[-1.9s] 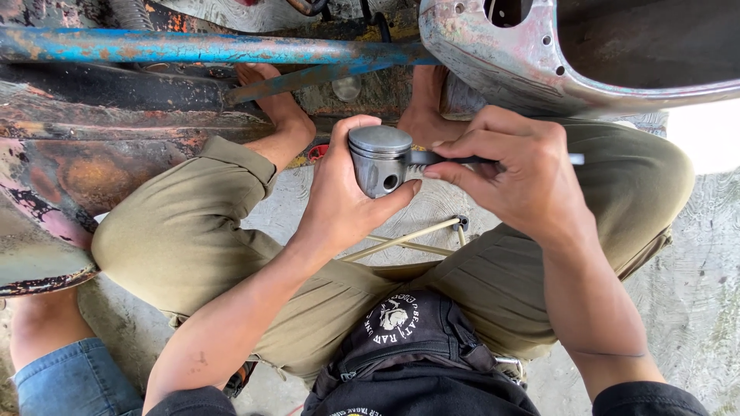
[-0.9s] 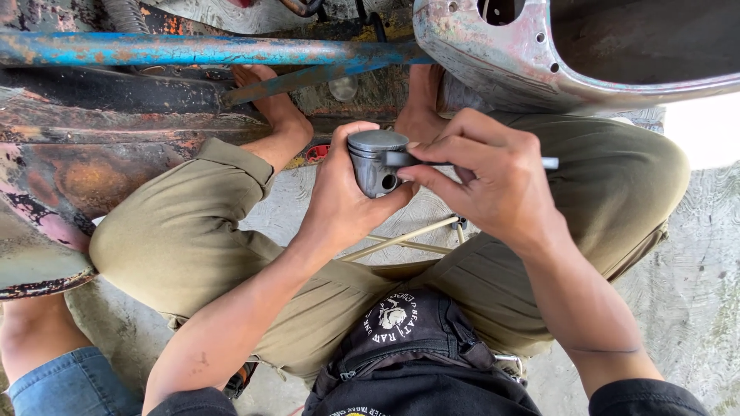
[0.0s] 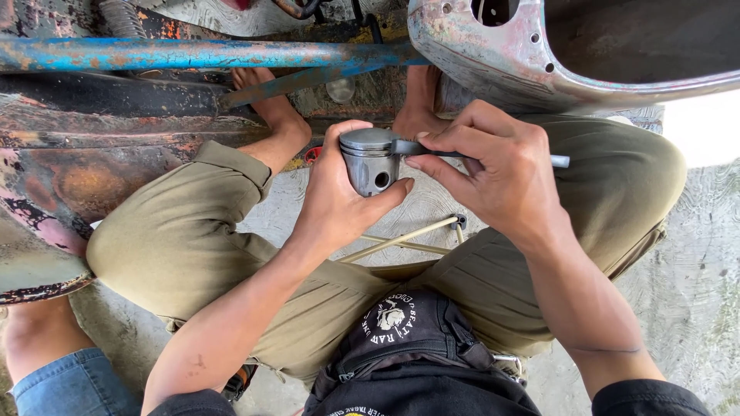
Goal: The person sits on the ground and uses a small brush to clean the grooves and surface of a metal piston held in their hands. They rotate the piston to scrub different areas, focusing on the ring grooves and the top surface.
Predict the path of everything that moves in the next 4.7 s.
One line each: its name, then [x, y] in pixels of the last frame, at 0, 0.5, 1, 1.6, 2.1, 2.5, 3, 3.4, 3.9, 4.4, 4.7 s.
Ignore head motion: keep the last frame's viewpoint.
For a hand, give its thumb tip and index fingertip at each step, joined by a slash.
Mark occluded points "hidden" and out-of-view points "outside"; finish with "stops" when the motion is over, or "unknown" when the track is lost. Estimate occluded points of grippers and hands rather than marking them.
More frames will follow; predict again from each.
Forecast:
left hand: [408, 184]/[371, 132] [409, 185]/[375, 133] [407, 187]/[377, 133] [408, 203]/[386, 134] [400, 193]/[371, 136] [400, 187]/[368, 135] [402, 185]/[367, 132] [401, 189]/[366, 131] [400, 184]/[364, 131] stops

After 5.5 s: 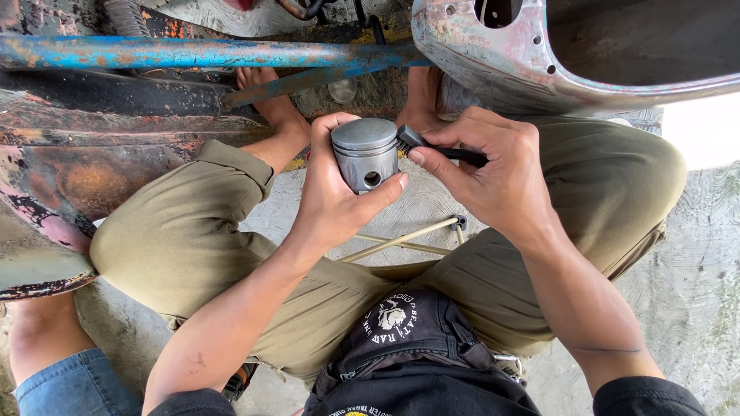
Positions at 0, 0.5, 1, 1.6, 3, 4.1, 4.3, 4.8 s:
metal piston: [365, 154] [368, 151] [371, 154] [371, 153] [367, 153] [369, 153] [368, 154] [379, 163]
left hand: [402, 178]/[358, 127] [408, 176]/[368, 113] [415, 181]/[363, 126] [406, 177]/[373, 120] [421, 181]/[360, 128] [413, 175]/[357, 118] [413, 174]/[354, 119] [421, 196]/[363, 113]
right hand: [413, 153]/[427, 143] [416, 146]/[429, 136] [419, 150]/[432, 140] [419, 147]/[431, 141] [412, 152]/[425, 146] [413, 151]/[429, 142] [407, 153]/[422, 145] [403, 166]/[415, 151]

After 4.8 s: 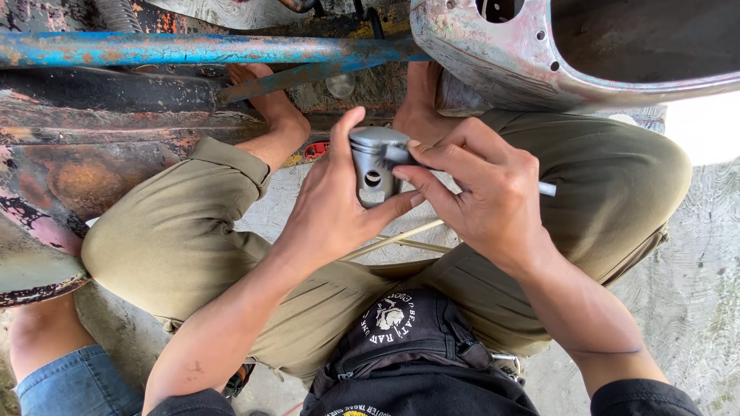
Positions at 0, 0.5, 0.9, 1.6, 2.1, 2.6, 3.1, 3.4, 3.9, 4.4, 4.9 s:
metal piston: [377, 163] [378, 169] [375, 163] [369, 158] [372, 157] [374, 149] [367, 137] [381, 119] [369, 152] [370, 163] [377, 163]
small black-handled brush: [466, 171] [464, 169] [463, 166] [476, 163] [482, 159] [485, 108] [469, 128] [483, 127] [475, 140] [473, 153] [473, 158]
left hand: [419, 198]/[361, 111] [408, 198]/[389, 137] [417, 194]/[394, 132] [413, 187]/[387, 129] [410, 188]/[377, 129] [402, 172]/[395, 114] [408, 174]/[391, 105] [422, 155]/[405, 90] [407, 183]/[393, 123] [408, 194]/[389, 137] [411, 195]/[391, 137]
right hand: [402, 167]/[414, 152] [398, 172]/[410, 152] [404, 175]/[416, 157] [412, 168]/[427, 153] [425, 168]/[430, 142] [420, 126]/[451, 110] [413, 155]/[424, 126] [438, 138]/[439, 131] [431, 151]/[447, 147] [433, 167]/[450, 164] [437, 169]/[458, 166]

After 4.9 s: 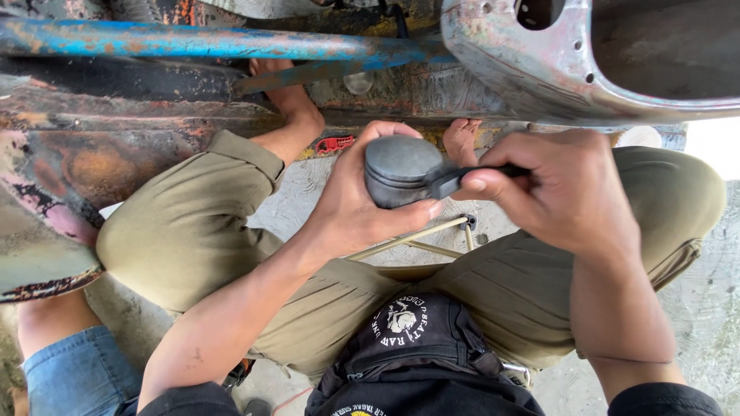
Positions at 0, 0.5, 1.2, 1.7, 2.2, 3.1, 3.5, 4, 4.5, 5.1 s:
metal piston: [401, 171] [397, 166] [392, 188] [392, 186] [383, 174] [383, 172] [384, 189] [399, 236] [404, 276] [389, 277]
small black-handled brush: [501, 171] [498, 171] [478, 194] [489, 177] [473, 190] [468, 193] [485, 186] [472, 257] [471, 287] [461, 295]
left hand: [436, 207]/[418, 145] [431, 198]/[423, 138] [392, 148]/[419, 145] [400, 153]/[421, 142] [402, 149]/[402, 137] [408, 150]/[409, 132] [406, 163]/[414, 147] [423, 214]/[427, 198] [426, 258]/[431, 236] [403, 257]/[412, 241]
right hand: [464, 181]/[484, 178] [459, 179]/[472, 180] [440, 203]/[461, 205] [457, 181]/[467, 183] [436, 201]/[463, 202] [429, 202]/[452, 202] [447, 182]/[461, 196] [435, 264]/[461, 268] [436, 284]/[455, 295] [429, 291]/[451, 305]

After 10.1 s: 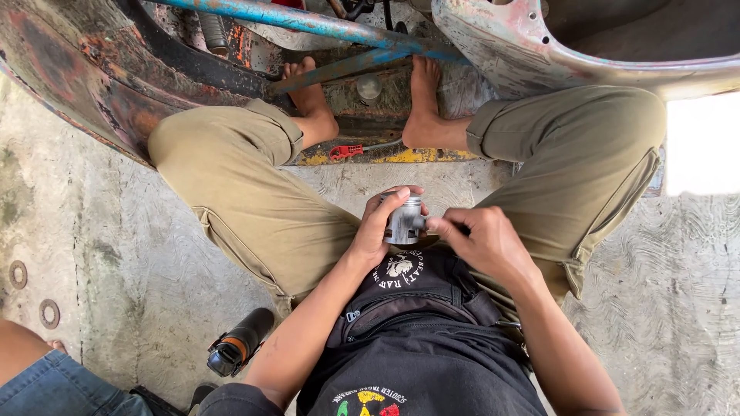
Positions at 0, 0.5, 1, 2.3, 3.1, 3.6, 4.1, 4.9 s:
small black-handled brush: [458, 228] [455, 232] [451, 234] [454, 232] [460, 231] [458, 227] [454, 220] [456, 203]
left hand: [408, 192]/[422, 191] [403, 191]/[419, 191] [406, 191]/[421, 188] [406, 189]/[418, 188] [407, 188]/[422, 186] [404, 186]/[419, 185] [405, 187]/[420, 184] [389, 188]/[410, 177]
right hand: [431, 224]/[444, 239] [429, 225]/[438, 241] [426, 229]/[433, 235] [427, 227]/[441, 240] [430, 226]/[443, 229] [434, 221]/[442, 240] [428, 216]/[431, 218] [434, 204]/[437, 207]

